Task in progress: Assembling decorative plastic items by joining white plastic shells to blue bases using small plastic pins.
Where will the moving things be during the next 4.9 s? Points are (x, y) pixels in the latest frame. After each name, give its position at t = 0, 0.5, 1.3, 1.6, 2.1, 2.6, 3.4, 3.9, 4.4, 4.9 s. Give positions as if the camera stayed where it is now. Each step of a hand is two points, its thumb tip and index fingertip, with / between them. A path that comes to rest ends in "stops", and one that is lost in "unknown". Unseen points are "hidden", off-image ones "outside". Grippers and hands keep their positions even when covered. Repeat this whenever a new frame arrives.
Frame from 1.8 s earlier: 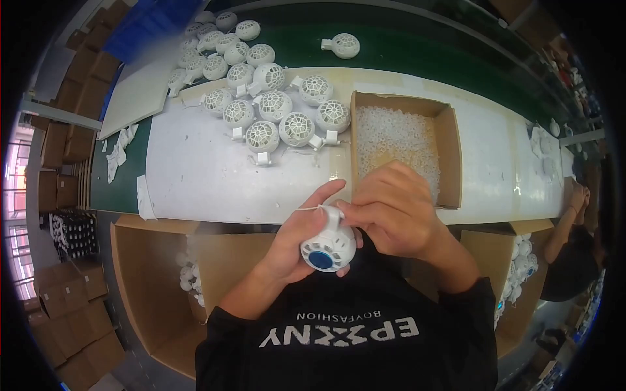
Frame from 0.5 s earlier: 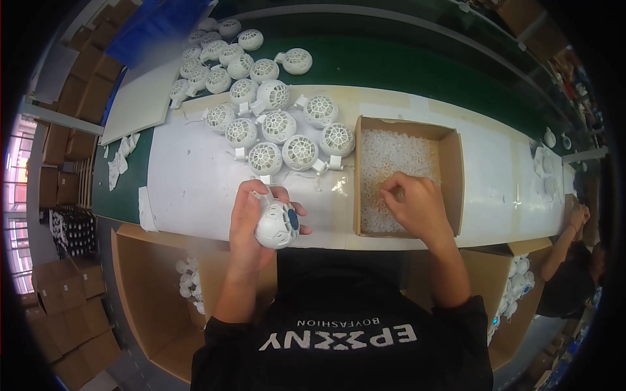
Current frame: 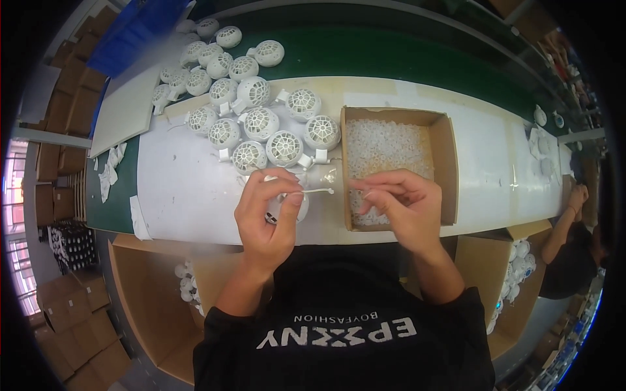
white plastic lattice ball with blue base: (288, 205) (301, 229) (325, 267) (328, 254) (262, 251) (196, 278) hidden hidden hidden hidden
white plastic lattice ball with blue base: (249, 157) (249, 157) (249, 157) (249, 157) (249, 157) (249, 157) (249, 157) (226, 199) (309, 281) (311, 249)
left hand: (299, 191)/(295, 186) (318, 218)/(310, 210) (343, 261)/(324, 190) (345, 252)/(333, 194) (281, 253)/(250, 215) (210, 272)/(169, 255) (219, 203)/(227, 191) (231, 205)/(225, 189) (309, 252)/(314, 242) (311, 229)/(315, 221)
right hand: (364, 195)/(362, 190) (338, 215)/(336, 208) (343, 233)/(348, 227) (346, 239)/(347, 225) (377, 180)/(382, 174) (376, 180)/(378, 174) (381, 169)/(384, 165) (383, 166)/(380, 161) (356, 241)/(349, 229) (347, 230)/(341, 222)

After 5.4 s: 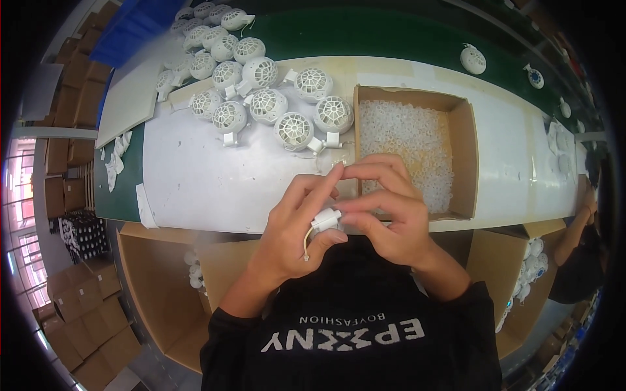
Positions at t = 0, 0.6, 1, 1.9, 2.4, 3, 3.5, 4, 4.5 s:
white plastic lattice ball with blue base: (326, 223) (344, 297) (343, 293) (287, 222) (323, 263) (324, 258) (323, 242) (331, 223) (338, 260)
left hand: (350, 229)/(337, 163) (356, 279)/(365, 206) (344, 249)/(365, 227) (275, 198)/(274, 175) (335, 234)/(333, 225) (336, 232)/(334, 224) (333, 220)/(331, 213) (333, 211)/(331, 169) (337, 217)/(353, 199)
right hand: (346, 210)/(345, 197) (355, 257)/(358, 252) (366, 243)/(369, 233) (399, 159)/(395, 155) (361, 241)/(364, 230) (365, 230)/(364, 217) (355, 219)/(350, 207) (355, 197)/(354, 196) (363, 219)/(368, 211)

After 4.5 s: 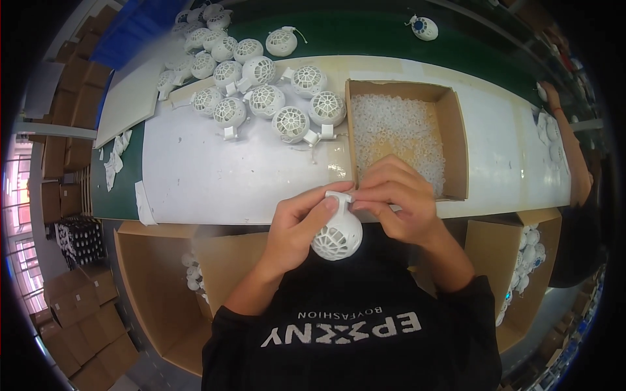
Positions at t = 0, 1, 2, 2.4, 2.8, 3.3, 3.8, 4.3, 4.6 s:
white plastic lattice ball with blue base: (291, 124) (291, 124) (258, 174) (265, 185) (284, 184) (303, 193) (301, 197) (298, 200) (301, 202)
white plastic lattice ball with blue base: (327, 108) (327, 108) (298, 143) (280, 150) stops
left hand: (334, 199)/(349, 184) (182, 270)/(166, 250) (249, 168)/(251, 153) (245, 165)/(260, 153) (295, 172)/(291, 160) (321, 187)/(322, 173) (319, 190)/(320, 176) (317, 194)/(318, 180) (320, 200)/(321, 182)
right hand: (358, 200)/(363, 192) (386, 172)/(388, 167) (382, 169)/(383, 162) (386, 157)/(383, 150) (360, 170)/(352, 155) (359, 180)/(351, 164) (365, 182)/(358, 171) (358, 190)/(353, 180) (350, 195)/(345, 182)

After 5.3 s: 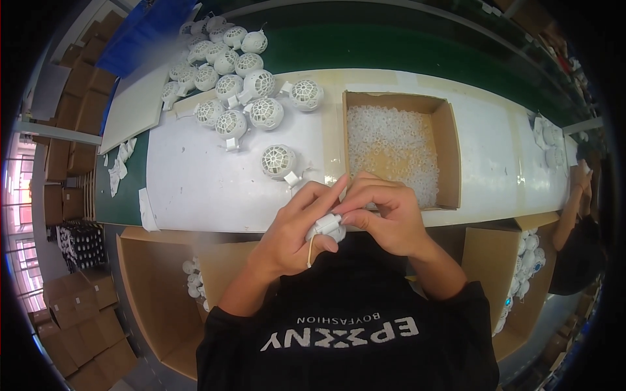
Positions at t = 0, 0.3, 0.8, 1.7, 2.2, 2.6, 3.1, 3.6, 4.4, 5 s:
white plastic lattice ball with blue base: (328, 229) (336, 260) (291, 236) (320, 221) (318, 235) (359, 183) (382, 180) (403, 193) (383, 203) (377, 196)
left hand: (343, 253)/(340, 173) (312, 213)/(365, 207) (276, 214)/(301, 209) (313, 207)/(315, 202) (315, 224)/(318, 216) (381, 181)/(375, 167) (404, 181)/(402, 158) (423, 201)/(425, 176) (390, 191)/(389, 179) (381, 184)/(378, 176)
right hand: (342, 223)/(339, 212) (355, 224)/(352, 217) (382, 173)/(383, 162) (357, 194)/(353, 184) (351, 210)/(341, 200) (397, 182)/(397, 177) (411, 167)/(407, 156) (419, 181)/(417, 171) (405, 198)/(408, 188) (420, 195)/(419, 188)

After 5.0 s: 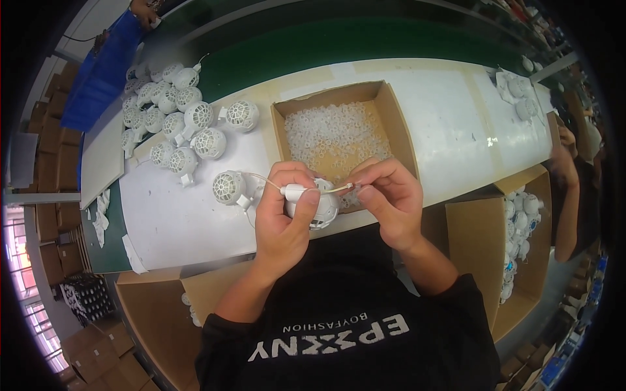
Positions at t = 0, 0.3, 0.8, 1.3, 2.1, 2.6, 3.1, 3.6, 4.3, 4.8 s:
white plastic lattice ball with blue base: (316, 204) (316, 207) (319, 208) (326, 215) (305, 245) hidden hidden hidden hidden hidden
white plastic lattice ball with blue base: (229, 187) (229, 187) (229, 187) (229, 187) (229, 187) (229, 187) (228, 188) (263, 221) (277, 227) (277, 224)
left hand: (317, 191)/(314, 183) (319, 194)/(313, 186) (328, 200)/(322, 190) (325, 196)/(329, 175) (306, 221)/(307, 190) (171, 304)/(159, 282) (232, 192)/(234, 172) (270, 210)/(272, 205) (285, 211)/(286, 204) (302, 213)/(293, 205)
right hand: (361, 193)/(360, 185) (348, 192)/(347, 185) (347, 201)/(349, 191) (337, 197)/(339, 189) (328, 219)/(321, 212) (335, 178)/(335, 175) (331, 170)/(328, 167) (304, 185)/(295, 178) (303, 223)/(306, 213) (304, 218)/(309, 207)

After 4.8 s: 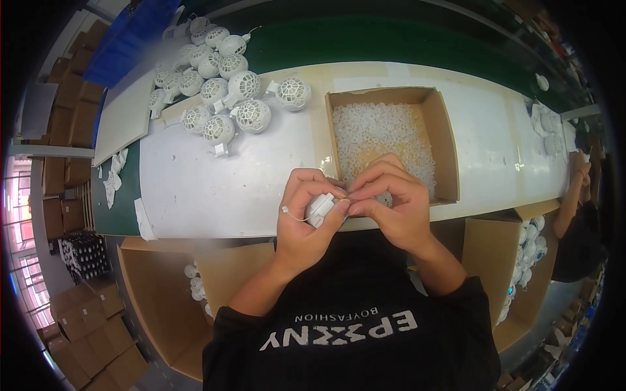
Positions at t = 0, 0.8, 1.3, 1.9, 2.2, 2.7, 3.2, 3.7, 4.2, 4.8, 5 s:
white plastic lattice ball with blue base: (322, 211) (321, 226) (327, 230) (335, 234) (327, 233) (336, 239) (341, 248) (344, 248) (313, 257) hidden hidden
left hand: (347, 204)/(340, 194) (351, 233)/(327, 210) (343, 238)/(334, 214) (356, 238)/(341, 222) (357, 252)/(339, 229) (372, 268)/(360, 219) (368, 288)/(365, 224) (372, 286)/(363, 189) (350, 267)/(331, 207) (179, 202)/(184, 187) (209, 148)/(233, 133)
right hand: (348, 209)/(357, 199) (357, 213)/(357, 202) (355, 227)/(353, 214) (370, 221)/(371, 215) (357, 240)/(354, 223) (365, 242)/(363, 229) (375, 249)/(358, 216) (352, 264)/(345, 234) (339, 265)/(322, 242) (373, 180)/(377, 175) (370, 175)/(372, 172)

